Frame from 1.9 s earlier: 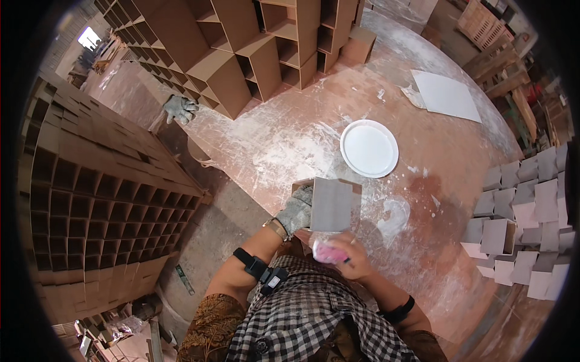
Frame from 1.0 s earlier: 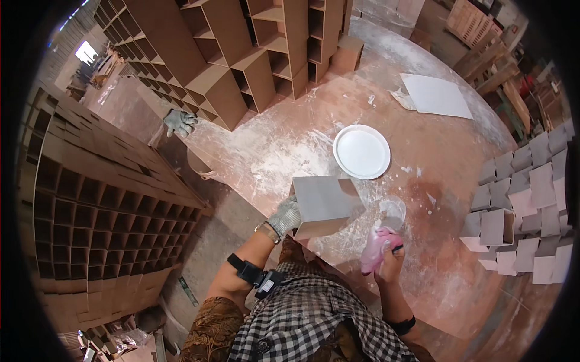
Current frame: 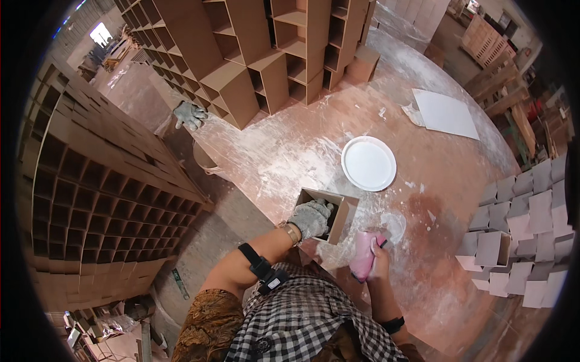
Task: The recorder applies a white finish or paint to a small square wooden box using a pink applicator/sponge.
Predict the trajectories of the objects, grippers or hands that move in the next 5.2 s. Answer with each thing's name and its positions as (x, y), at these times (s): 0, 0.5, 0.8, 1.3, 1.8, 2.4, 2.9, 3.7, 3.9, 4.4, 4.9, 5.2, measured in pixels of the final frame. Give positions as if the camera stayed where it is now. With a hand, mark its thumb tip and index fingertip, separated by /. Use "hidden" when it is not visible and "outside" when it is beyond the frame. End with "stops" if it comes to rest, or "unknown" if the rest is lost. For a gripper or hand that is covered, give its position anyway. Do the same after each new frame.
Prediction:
small square wooden box: (323, 215) (333, 220) (336, 220) (335, 219) (335, 219) (332, 218) (327, 198) (320, 208) (328, 209) (319, 208) (311, 232) (314, 224)
pink applicator pad: (364, 253) (361, 214) (350, 238) (347, 256) (342, 267) (345, 219) (368, 247) (324, 173) (347, 154) (378, 194) (350, 216) (349, 224)
left hand: (328, 227)/(328, 206) (331, 223)/(329, 215) (333, 222)/(330, 215) (333, 223)/(331, 213) (332, 226)/(333, 215) (334, 226)/(331, 219) (329, 193)/(327, 186) (332, 196)/(334, 186) (333, 202)/(336, 199) (312, 212)/(318, 205) (300, 232)/(306, 218) (307, 229)/(312, 215)
right hand: (374, 238)/(369, 233) (364, 219)/(365, 205) (357, 237)/(353, 227) (352, 253)/(347, 243) (348, 266)/(344, 254) (351, 225)/(350, 210) (375, 235)/(373, 231) (331, 184)/(331, 164) (348, 159)/(354, 144) (384, 181)/(386, 174) (351, 207)/(355, 198) (346, 216)/(352, 205)

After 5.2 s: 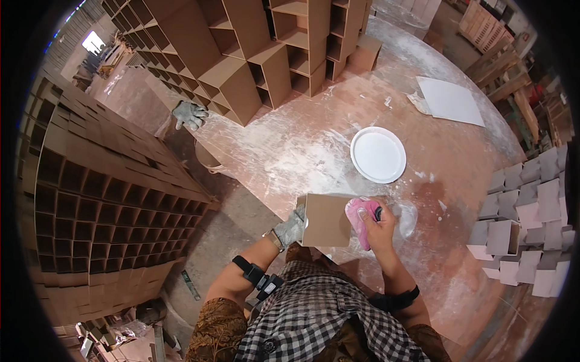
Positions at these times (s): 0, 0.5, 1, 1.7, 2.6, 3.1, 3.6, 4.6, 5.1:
small square wooden box: (324, 220) (336, 210) (338, 213) (339, 235) (345, 219) (341, 214) (347, 217) (344, 215) (342, 216)
pink applicator pad: (362, 219) (361, 201) (365, 197) (361, 249) (371, 200) (351, 228) (386, 167) (369, 216) (367, 223)
left hand: (318, 226)/(322, 211) (329, 218)/(332, 204) (332, 219)/(336, 207) (337, 237)/(344, 226) (344, 222)/(346, 203) (339, 224)/(340, 201) (340, 223)/(343, 202) (338, 223)/(341, 204) (339, 228)/(340, 203)
right hand: (358, 211)/(364, 200) (365, 205)/(365, 194) (369, 205)/(369, 193) (362, 253)/(363, 239) (371, 209)/(373, 200) (358, 224)/(357, 213) (387, 165)/(392, 163) (372, 214)/(370, 204) (372, 222)/(366, 210)

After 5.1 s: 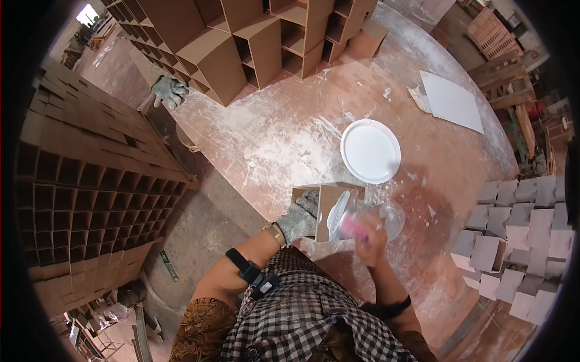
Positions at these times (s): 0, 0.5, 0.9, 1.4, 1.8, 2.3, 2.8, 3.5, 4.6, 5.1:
pink applicator pad: (353, 227) (359, 190) (354, 189) (329, 197) (336, 189) (315, 223) (323, 237) (344, 219) (330, 204) (336, 208)
left hand: (321, 225)/(325, 198) (326, 224)/(328, 199) (331, 225)/(332, 199) (323, 213)/(326, 200) (328, 225)/(329, 201) (327, 210)/(335, 203) (325, 219)/(327, 204) (320, 217)/(324, 205) (323, 213)/(329, 202) (335, 218)/(338, 203)
right hand: (358, 226)/(354, 214) (355, 200)/(355, 189) (348, 203)/(350, 189) (334, 207)/(332, 191) (340, 192)/(339, 177) (327, 230)/(315, 217) (322, 239)/(320, 226) (348, 222)/(347, 207) (329, 213)/(327, 200) (348, 215)/(341, 197)

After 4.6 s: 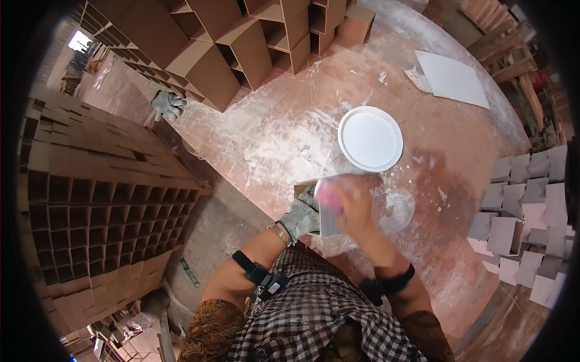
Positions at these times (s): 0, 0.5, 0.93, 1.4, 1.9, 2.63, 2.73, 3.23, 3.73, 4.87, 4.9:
small square wooden box: (324, 210) (328, 204) (344, 204) (347, 202) (324, 208) (322, 219) (322, 220) (329, 217) (331, 217) (327, 222) (326, 223)
pink applicator pad: (328, 196) (334, 201) (368, 177) (378, 255) (383, 229) (334, 214) (335, 218) (334, 240) (335, 250) (325, 193) (320, 195)
left hand: (328, 206)/(334, 195) (342, 210)/(344, 194) (358, 208)/(363, 189) (356, 215)/(359, 190) (310, 224)/(317, 208) (314, 231)/(320, 217) (316, 232)/(321, 217) (322, 232)/(328, 213) (326, 229)/(331, 213) stops
right hand: (328, 206)/(324, 193) (347, 206)/(336, 189) (379, 182)/(370, 164) (380, 256)/(378, 242) (399, 215)/(388, 202) (346, 230)/(341, 205) (347, 236)/(341, 213) (340, 248)/(338, 242) (344, 256)/(336, 244) (336, 213)/(331, 199) (333, 210)/(328, 195)

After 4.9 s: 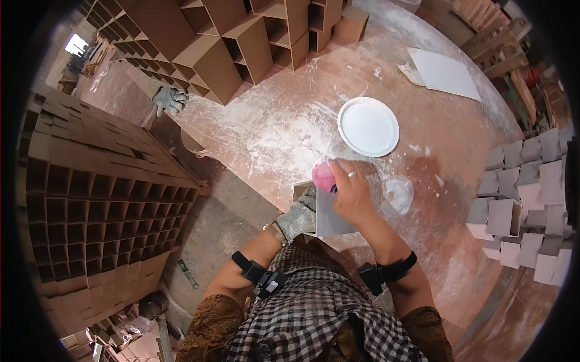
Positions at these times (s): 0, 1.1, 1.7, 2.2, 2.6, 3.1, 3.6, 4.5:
small square wooden box: (328, 211) (322, 194) (316, 179) (314, 144) (305, 138) (319, 149) (318, 153) (313, 206)
pink applicator pad: (324, 176) (349, 258) (388, 205) (271, 220) (425, 191) (352, 184) (422, 234) (334, 185)
left hand: (330, 217)/(335, 201) (316, 216)/(323, 197) (311, 197)/(320, 175) (322, 180)/(326, 150) (316, 181)/(326, 148) (328, 191)/(345, 153) (314, 187)/(330, 160) (312, 216)/(330, 206)
right hand: (336, 191)/(331, 176) (360, 261)/(359, 244) (394, 208)/(410, 182) (304, 220)/(307, 182) (443, 204)/(439, 190) (369, 226)/(382, 165) (440, 244)/(440, 218) (350, 197)/(344, 170)

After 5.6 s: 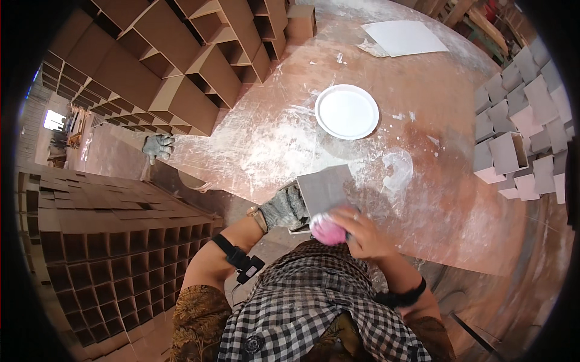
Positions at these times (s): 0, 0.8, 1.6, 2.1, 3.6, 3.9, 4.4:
small square wooden box: (323, 195) (335, 183) (341, 184) (355, 196) (462, 187) (479, 166) (500, 168)
pink applicator pad: (328, 229) (406, 199) (295, 175) (420, 149) (516, 191) (524, 218) (492, 238)
left hand: (320, 211)/(336, 199) (348, 201)/(353, 192) (347, 217)/(353, 203) (365, 229)/(362, 220) (434, 211)/(455, 212) (456, 192)/(477, 188) (482, 196)/(496, 193)
right hand: (351, 227)/(330, 212) (415, 194)/(411, 184) (312, 175)/(300, 156) (433, 142)/(431, 135) (514, 203)/(525, 180) (530, 223)/(531, 212) (500, 240)/(500, 231)

